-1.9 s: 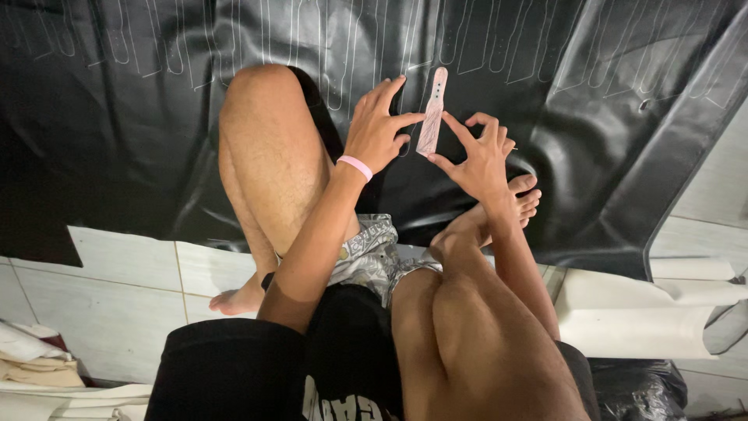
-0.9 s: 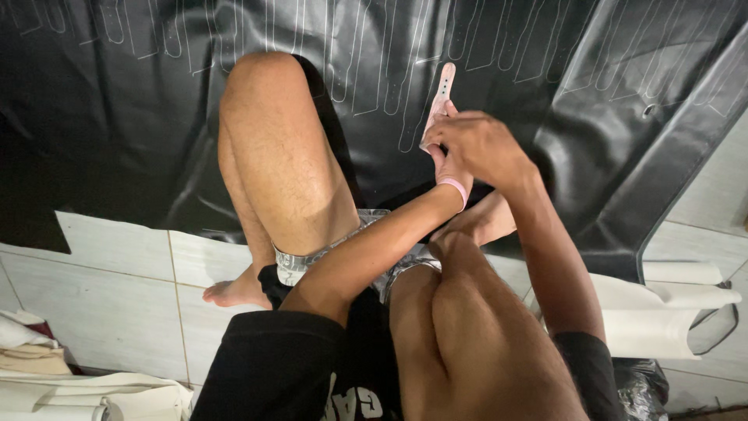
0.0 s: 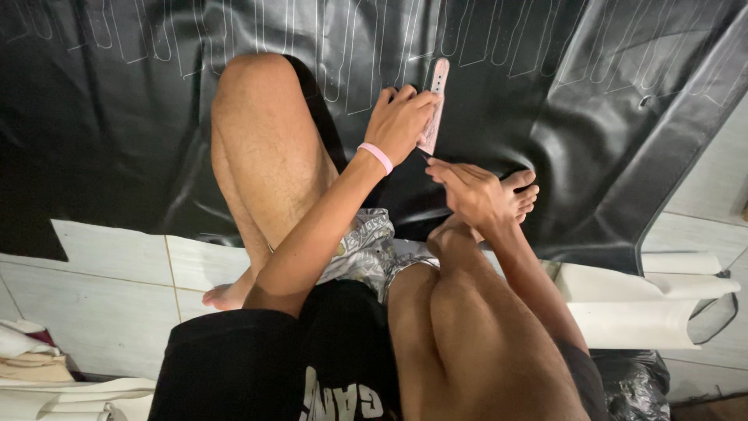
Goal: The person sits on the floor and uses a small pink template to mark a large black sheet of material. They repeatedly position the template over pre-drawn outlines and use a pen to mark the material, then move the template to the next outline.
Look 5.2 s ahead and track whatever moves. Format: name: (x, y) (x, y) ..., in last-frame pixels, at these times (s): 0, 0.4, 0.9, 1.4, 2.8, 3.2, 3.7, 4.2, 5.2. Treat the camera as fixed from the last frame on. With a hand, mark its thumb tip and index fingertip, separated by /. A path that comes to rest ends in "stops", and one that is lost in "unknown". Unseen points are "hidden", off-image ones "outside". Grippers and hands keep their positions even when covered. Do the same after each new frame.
pink strap-shaped template: (435, 109) (442, 106) (451, 99) (451, 87) (474, 70) (469, 77) (468, 81) (467, 87) (459, 88)
thin marking pen: (425, 158) (443, 128) (469, 84) (472, 56) (560, 115) (555, 123) hidden hidden hidden
left hand: (420, 133)/(432, 111) (429, 131)/(439, 111) (435, 129)/(454, 100) (435, 119)/(460, 97) (454, 119)/(462, 57) (449, 126)/(459, 67) (463, 122)/(474, 88) (466, 153)/(493, 126) (442, 128)/(449, 100)
right hand: (448, 179)/(433, 167) (480, 167)/(465, 156) (489, 93)/(480, 91) (496, 62)/(485, 58) (457, 134)/(487, 73) (451, 136)/(481, 77) (549, 67)/(558, 56) (479, 123)/(467, 118) (478, 160)/(464, 146)

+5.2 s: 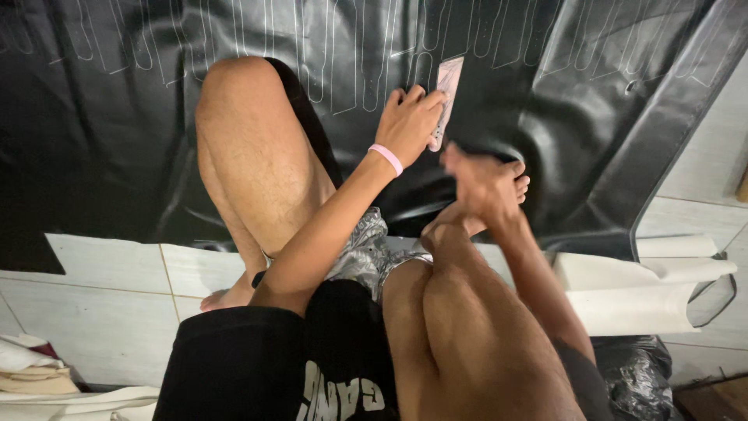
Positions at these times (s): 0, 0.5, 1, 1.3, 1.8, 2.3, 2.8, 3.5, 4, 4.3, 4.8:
pink strap-shaped template: (445, 101) (436, 101) (430, 101) (426, 103) (423, 101) (432, 112) (436, 101) (440, 99) (443, 84) (443, 96) (440, 100)
thin marking pen: hidden (445, 144) (435, 144) (429, 142) (429, 131) (510, 143) (519, 137) (522, 133) hidden hidden hidden
left hand: (431, 137)/(437, 112) (424, 142)/(420, 125) (419, 143)/(411, 129) (416, 145)/(409, 127) (408, 143)/(430, 114) (418, 110)/(427, 111) (412, 125)/(411, 91) (423, 133)/(430, 97) (436, 118)/(440, 93) (441, 142)/(461, 120) (429, 134)/(452, 106)
right hand: (465, 168)/(451, 156) (469, 165)/(457, 156) (458, 162)/(449, 154) (447, 153)/(442, 147) (454, 141)/(443, 134) (522, 139)/(512, 140) (431, 157)/(446, 107) (435, 154)/(452, 106) (459, 126)/(493, 84) (449, 136)/(443, 125) (468, 87)/(460, 78)

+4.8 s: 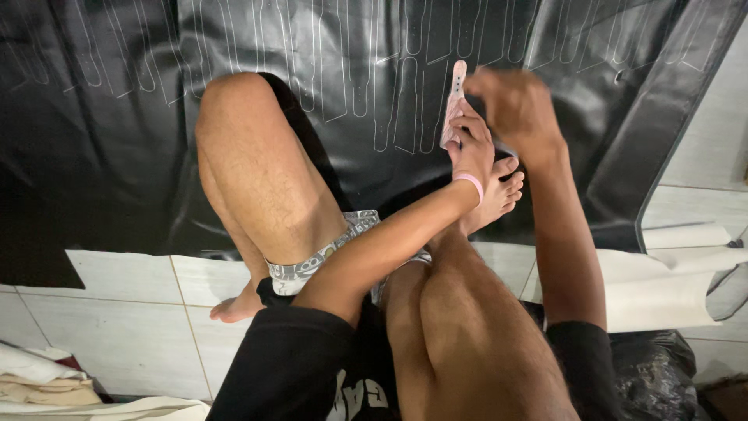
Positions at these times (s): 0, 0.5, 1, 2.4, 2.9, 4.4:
pink strap-shaped template: (452, 105) (464, 113) (471, 121) (496, 112) (490, 113) (485, 112)
thin marking pen: hidden hidden (480, 168) hidden (571, 149) hidden
left hand: (442, 139)/(464, 111) (452, 138)/(457, 128) (452, 143)/(464, 129) (483, 127)/(494, 130) (475, 152)/(479, 105) (504, 147)/(519, 154)
right hand: (480, 90)/(471, 82) (489, 160)/(480, 145) (505, 178)/(495, 173) (591, 127)/(578, 128) (483, 165)/(502, 121) (527, 132)/(520, 117)

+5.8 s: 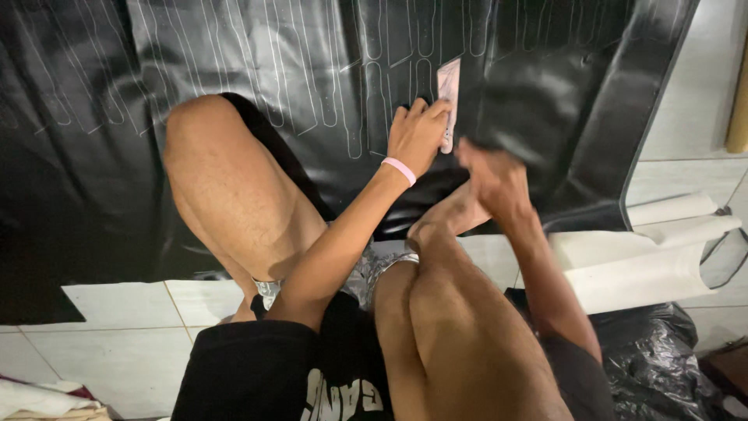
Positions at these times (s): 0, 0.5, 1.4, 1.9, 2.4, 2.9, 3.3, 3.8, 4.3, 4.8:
pink strap-shaped template: (449, 103) (447, 105) (418, 80) (438, 86) (471, 113) (464, 109) (462, 107) (463, 104) stops
thin marking pen: hidden (457, 147) (484, 132) (516, 123) (526, 145) (542, 145) (540, 142) (540, 141) hidden hidden
left hand: (439, 137)/(443, 122) (442, 142)/(440, 131) (419, 118)/(419, 101) (410, 121)/(412, 89) (463, 114)/(467, 117) (448, 143)/(451, 96) (450, 144)/(457, 95) (452, 141)/(455, 96) (455, 142)/(492, 155) (458, 141)/(460, 128)
right hand: (477, 155)/(466, 141) (481, 161)/(472, 157) (509, 143)/(499, 138) (541, 133)/(532, 129) (537, 126)/(527, 130) (466, 159)/(477, 119) (466, 156)/(475, 118) (464, 153)/(475, 117) (483, 133)/(473, 126) (495, 81)/(479, 79)

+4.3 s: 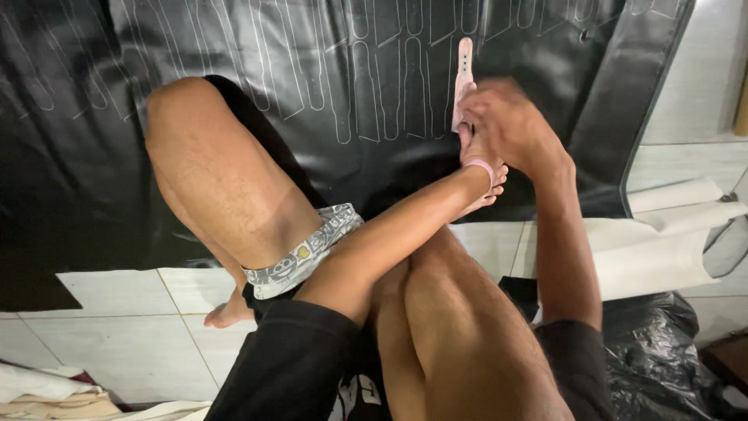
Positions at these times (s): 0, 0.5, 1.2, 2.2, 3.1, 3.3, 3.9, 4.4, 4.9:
pink strap-shaped template: (463, 85) (462, 85) (464, 91) (462, 88) (432, 63) (408, 65) (506, 82) (490, 82) (484, 81)
thin marking pen: hidden hidden hidden (476, 73) hidden hidden hidden hidden (566, 99)
left hand: (456, 130)/(494, 144) (459, 130)/(462, 115) (454, 114)/(460, 98) (443, 122)/(460, 99) (439, 100)/(438, 92) (414, 88)/(411, 75) (452, 135)/(458, 115) (455, 109)/(451, 90) (452, 114)/(448, 88)
right hand: (486, 119)/(475, 111) (498, 63)/(481, 60) (496, 133)/(485, 118) (506, 84)/(495, 77) (556, 81)/(542, 76) (620, 170)/(606, 162) (590, 266)/(604, 254) (494, 118)/(511, 67) (477, 131)/(491, 80)

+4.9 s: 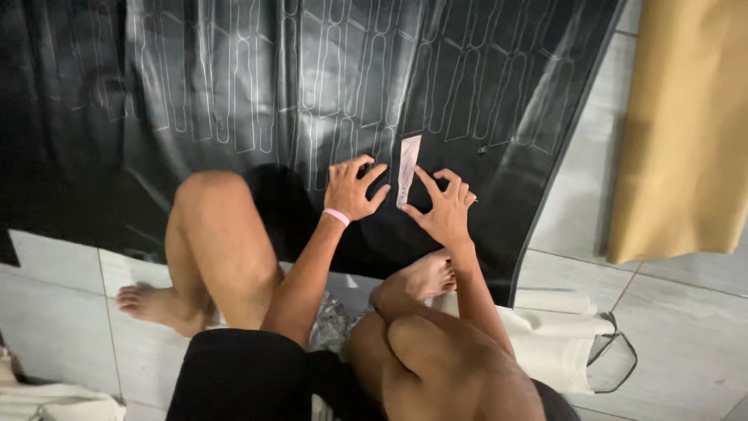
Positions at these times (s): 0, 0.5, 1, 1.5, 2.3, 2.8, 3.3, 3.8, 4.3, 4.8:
pink strap-shaped template: (408, 170) (406, 170) (411, 169) (415, 168) (413, 173) (413, 169) (413, 174) (411, 174) (410, 173) (431, 183)
thin marking pen: (475, 200) (477, 201) (483, 199) (456, 180) (407, 147) (407, 185) (406, 218) (409, 206) (409, 198) (447, 214)
left hand: (386, 188)/(384, 167) (396, 203)/(397, 165) (400, 201)/(404, 166) (406, 196)/(424, 169) (403, 198)/(426, 172) (407, 189)/(415, 174) (402, 202)/(408, 182) (402, 203)/(408, 181) (401, 198)/(407, 179) (422, 227)/(424, 215)
right hand: (403, 207)/(418, 170) (401, 207)/(419, 170) (407, 206)/(426, 167) (446, 179)/(440, 166) (430, 153)/(417, 149) (447, 166)/(436, 158) (420, 230)/(414, 225) (426, 215)/(420, 211) (426, 205)/(420, 200) (461, 216)/(465, 207)

